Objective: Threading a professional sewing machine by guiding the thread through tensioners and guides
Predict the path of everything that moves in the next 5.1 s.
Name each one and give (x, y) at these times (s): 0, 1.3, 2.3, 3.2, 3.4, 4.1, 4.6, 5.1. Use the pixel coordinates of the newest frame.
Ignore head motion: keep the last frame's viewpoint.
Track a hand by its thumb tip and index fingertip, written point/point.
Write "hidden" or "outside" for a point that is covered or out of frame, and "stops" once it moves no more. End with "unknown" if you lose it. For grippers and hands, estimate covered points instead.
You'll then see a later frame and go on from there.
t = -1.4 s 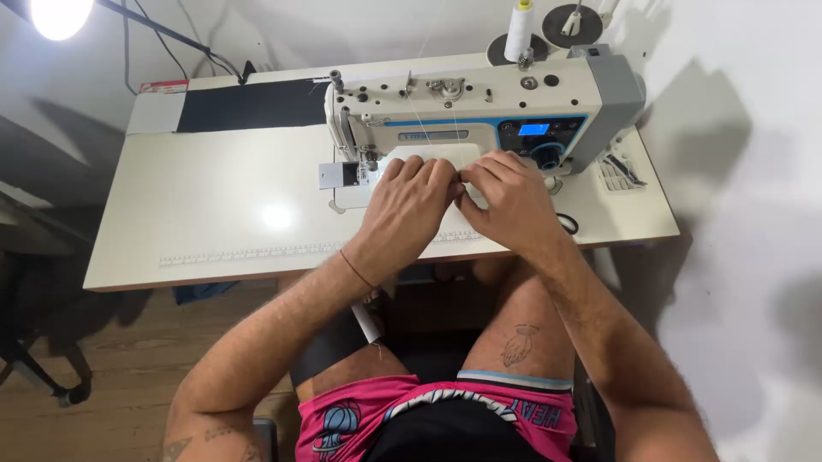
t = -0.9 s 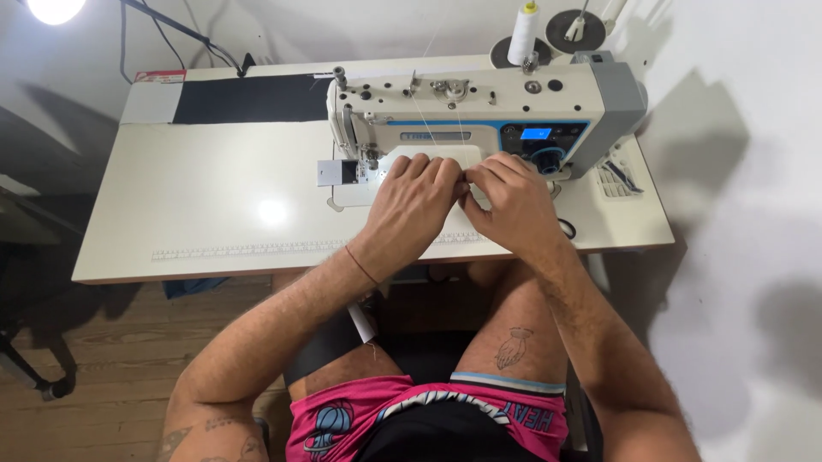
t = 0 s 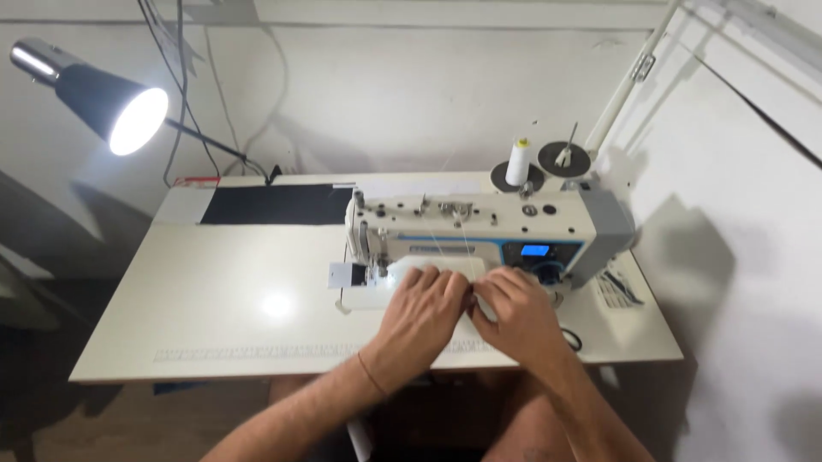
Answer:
white sewing thread: (467, 252) (471, 253) (473, 258) (473, 270) stops
left hand: (468, 303)/(460, 300) (460, 289)/(460, 293) (462, 296)/(457, 300) (493, 366)/(456, 359) (480, 446)/(448, 430) (452, 410)/(436, 394) stops
right hand: (473, 295)/(471, 290) (471, 289)/(473, 282) (475, 294)/(479, 294) (454, 309)/(485, 326) (451, 315)/(481, 331) (459, 309)/(485, 323) (453, 311)/(480, 326) (453, 313)/(481, 327)

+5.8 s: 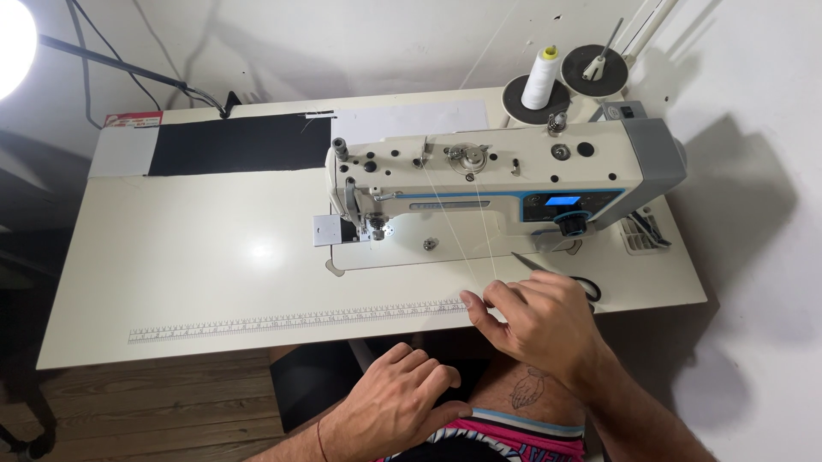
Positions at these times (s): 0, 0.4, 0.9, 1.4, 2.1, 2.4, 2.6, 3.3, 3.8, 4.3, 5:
white sewing thread: (488, 243) (489, 242) (489, 242) (487, 239) (485, 238) (486, 239) (486, 240) (487, 243) (490, 250) (488, 259) (489, 259)
left hand: (471, 409)/(451, 385) (472, 410)/(452, 385) (472, 408)/(452, 385) (464, 381)/(445, 314) (453, 367)/(412, 296) (455, 369)/(419, 298) (455, 368)/(419, 299) (456, 370)/(423, 300) stops
right hand: (463, 294)/(501, 311) (464, 295)/(501, 311) (464, 294)/(500, 310) (463, 294)/(499, 310) (461, 296)/(496, 309) (462, 298)/(494, 309) (462, 298)/(493, 309) (462, 308)/(500, 325) (465, 324)/(508, 342) (462, 354)/(506, 374) (461, 360)/(506, 375)

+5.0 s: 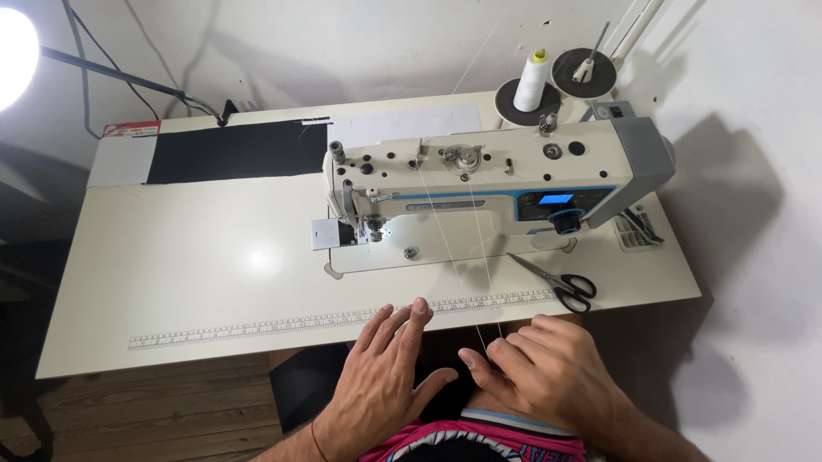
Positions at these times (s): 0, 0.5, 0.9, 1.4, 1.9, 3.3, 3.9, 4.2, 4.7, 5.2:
white sewing thread: (484, 257) (483, 256) (482, 258) (481, 260) (482, 261) (478, 256) (477, 255) (474, 253) (478, 244) (461, 207)
left hand: (453, 371)/(424, 304) (455, 371)/(424, 303) (454, 371)/(423, 305) (456, 372)/(424, 304) (458, 371)/(425, 305) (454, 372)/(426, 305) (455, 370)/(431, 306) (444, 313)/(461, 289) (446, 334)/(466, 307) (450, 279)/(449, 269)
right hand: (459, 356)/(504, 370) (458, 358)/(503, 372) (457, 362)/(501, 374) (456, 364)/(500, 375) (457, 366)/(500, 378) (459, 340)/(491, 361) (453, 346)/(487, 359) (452, 345)/(488, 355) (490, 337)/(476, 309) (455, 252)/(446, 236)

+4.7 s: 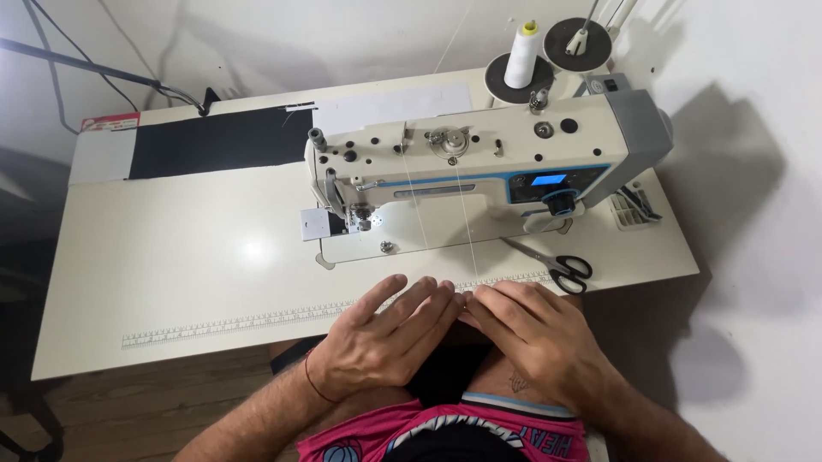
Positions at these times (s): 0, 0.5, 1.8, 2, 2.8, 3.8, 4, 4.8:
white sewing thread: (467, 231) (448, 193) (460, 217) (462, 218) (458, 201) (459, 207) (460, 208) (421, 143)
left hand: (435, 325)/(456, 297) (439, 268)/(439, 258) (446, 291)/(445, 278) (445, 290)/(450, 276) (457, 289)/(460, 275) (458, 295)/(465, 275) (457, 293)/(466, 275) (414, 153)/(402, 123)
right hand: (481, 326)/(467, 298) (444, 240)/(434, 224) (468, 277)/(459, 278) (473, 290)/(459, 288) (458, 256)/(448, 240) (463, 262)/(451, 252) (462, 259)/(451, 251) (519, 193)/(520, 173)

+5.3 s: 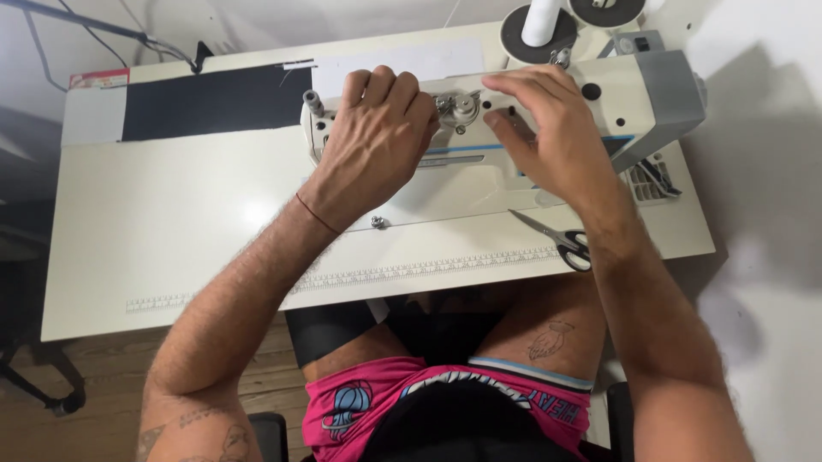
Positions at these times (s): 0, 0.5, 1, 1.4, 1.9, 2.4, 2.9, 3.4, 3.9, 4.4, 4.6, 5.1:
white sewing thread: (443, 112) (459, 111) (454, 101) (445, 134) (447, 157) (436, 167) (431, 170) (427, 172) (435, 173) (438, 177) stops
left hand: (434, 115)/(416, 114) (425, 120)/(422, 116) (408, 118)/(413, 122) (421, 148)/(407, 150) (447, 207)/(412, 209) (436, 218)/(400, 235) (438, 227)/(395, 241) (420, 225)/(390, 243) (424, 229)/(398, 245) (434, 240)/(406, 249) (435, 240)/(408, 246) (429, 239)/(419, 232)
right hand: (485, 115)/(486, 81) (487, 91)/(478, 75) (474, 75)/(469, 58) (441, 152)/(445, 144) (433, 193)/(433, 185) (488, 98)/(467, 57) (489, 95)/(479, 94) (492, 191)/(481, 172) (501, 256)/(493, 250) stops

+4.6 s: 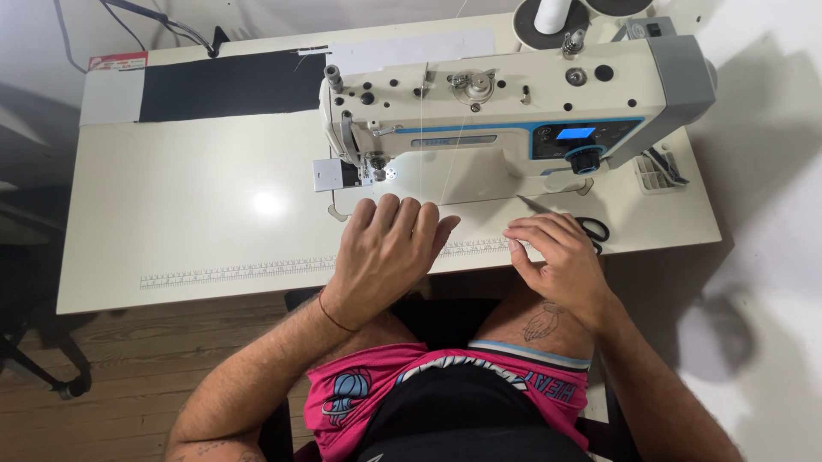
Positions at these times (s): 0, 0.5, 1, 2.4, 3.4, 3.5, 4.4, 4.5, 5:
black-handled scissors: (575, 223) (575, 223) (575, 223) (575, 223) (575, 223) (575, 223) (559, 224) (552, 220) (531, 245)
left hand: (447, 219)/(421, 225) (442, 218)/(433, 211) (441, 233)/(439, 222) (434, 250)/(443, 231) (434, 249)/(433, 242) (437, 247)/(434, 242) (455, 221)/(434, 226) stops
right hand: (511, 238)/(506, 235) (507, 241)/(504, 234) (451, 189)/(440, 173) (463, 216)/(454, 223) (448, 242)/(451, 229) (451, 241)/(454, 228) (567, 259)/(578, 242) (553, 261)/(566, 237) (561, 253)/(553, 238)

